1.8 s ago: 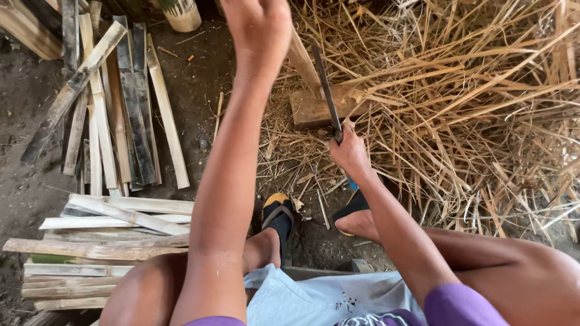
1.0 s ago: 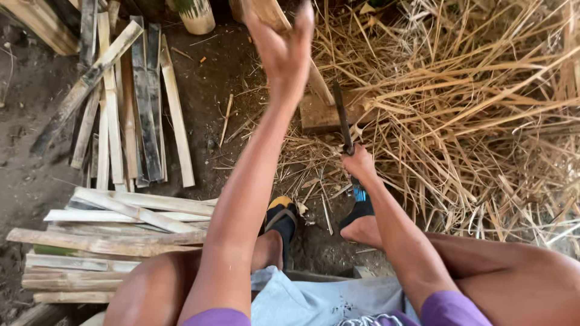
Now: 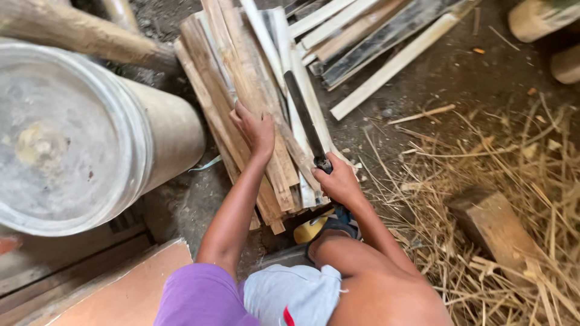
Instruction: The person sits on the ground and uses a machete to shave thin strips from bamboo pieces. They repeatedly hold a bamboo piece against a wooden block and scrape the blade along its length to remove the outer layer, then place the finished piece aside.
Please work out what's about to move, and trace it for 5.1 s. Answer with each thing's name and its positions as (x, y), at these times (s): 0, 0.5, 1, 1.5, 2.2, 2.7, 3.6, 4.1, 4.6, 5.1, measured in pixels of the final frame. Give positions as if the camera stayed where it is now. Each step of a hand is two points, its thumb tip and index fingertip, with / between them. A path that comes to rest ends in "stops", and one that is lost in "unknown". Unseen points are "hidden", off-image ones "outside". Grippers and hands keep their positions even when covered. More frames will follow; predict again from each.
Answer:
machete with blue handle: (308, 127) (361, 112) (424, 131) (565, 200) (553, 266) (491, 248) outside outside (573, 260) (550, 241)
tan bamboo slat: (243, 100) (523, 283) stops
pale bamboo slat: (397, 63) (397, 63) (415, 72) (486, 116) outside outside outside outside outside outside
left hand: (267, 112)/(238, 100) (337, 104)/(336, 96) (384, 118)/(386, 108) outside outside outside outside outside outside outside
right hand: (313, 170)/(319, 161) (344, 142)/(349, 144) (398, 161)/(404, 169) (503, 229)/(505, 236) (514, 277)/(527, 282) (465, 257)/(475, 261) outside (540, 318)/(548, 325) (512, 296)/(529, 284) (497, 262)/(509, 263)

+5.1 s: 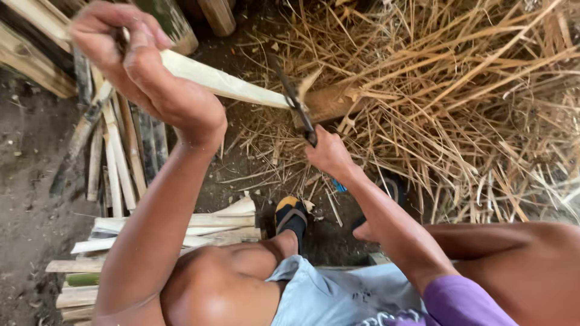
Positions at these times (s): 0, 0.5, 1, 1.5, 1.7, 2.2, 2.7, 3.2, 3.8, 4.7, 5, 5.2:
machete with blue handle: (297, 109) (299, 115) (320, 121) (277, 91) (253, 97) (309, 116) (312, 120) (313, 123) (289, 107) (328, 126) (256, 110) (279, 114)
pale bamboo slat: (217, 81) (215, 74) (230, 80) (274, 109) (272, 113) (257, 90) (228, 86) (202, 76) (264, 100) (219, 99) (236, 99) (231, 100)
left hand: (131, 21)/(129, 14) (123, 21)/outside (120, 20)/(145, 13) (214, 84)/(228, 76) (213, 82)/(227, 75) (176, 56)/(197, 56) (127, 45)/(161, 56) (83, 12)/(132, 17) (184, 71)/(220, 99) (70, 62)/(143, 87) (109, 75)/(171, 92) (93, 73)/(163, 91)
right hand: (306, 148)/(314, 136) (305, 150)/(311, 135) (324, 151)/(330, 147) (294, 158)/(303, 148) (293, 152)/(302, 140) (313, 140)/(319, 125) (316, 146)/(323, 128) (320, 151)/(330, 140) (304, 168)/(313, 156) (332, 153)/(338, 143) (294, 171)/(303, 150) (296, 164)/(303, 152)

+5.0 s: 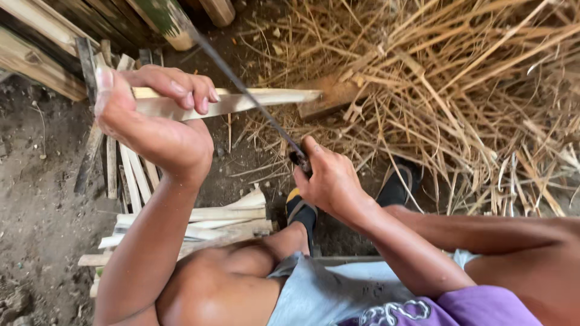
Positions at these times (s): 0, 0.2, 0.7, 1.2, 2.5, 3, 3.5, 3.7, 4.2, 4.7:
machete with blue handle: (258, 107) (283, 108) (326, 115) (332, 111) (272, 81) (304, 106) (326, 114) (304, 102) (279, 91) (272, 89)
pale bamboo slat: (231, 101) (225, 102) (211, 98) (206, 96) (225, 55) (197, 61) (207, 57) (222, 68) (223, 65) (202, 59)
left hand: (96, 92)/(163, 101) (79, 92)/(155, 101) (61, 72)/(136, 89) (44, 76)/(119, 90) (209, 26)/(172, 32) (157, 17)/(128, 26) (168, 7)/outside (201, 15)/outside (197, 23)/(136, 7) (172, 32)/(100, 12)
right hand: (302, 166)/(310, 144) (304, 159)/(311, 146) (337, 146)/(340, 132) (338, 142)/(345, 127) (313, 152)/(324, 140) (318, 143)/(328, 122) (335, 149)/(344, 135) (325, 150)/(332, 140) (311, 156)/(318, 146) (309, 153)/(315, 139)

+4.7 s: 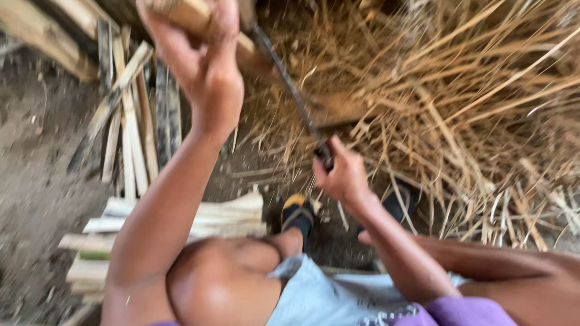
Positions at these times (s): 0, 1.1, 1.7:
machete with blue handle: (295, 95) (329, 128) (390, 139)
pale bamboo slat: (248, 54) (247, 57) (305, 155)
left hand: (228, 25)/outside outside (315, 87)/(322, 93)
right hand: (320, 161)/(327, 149) (338, 160)/(344, 156) (373, 163)/(380, 164)

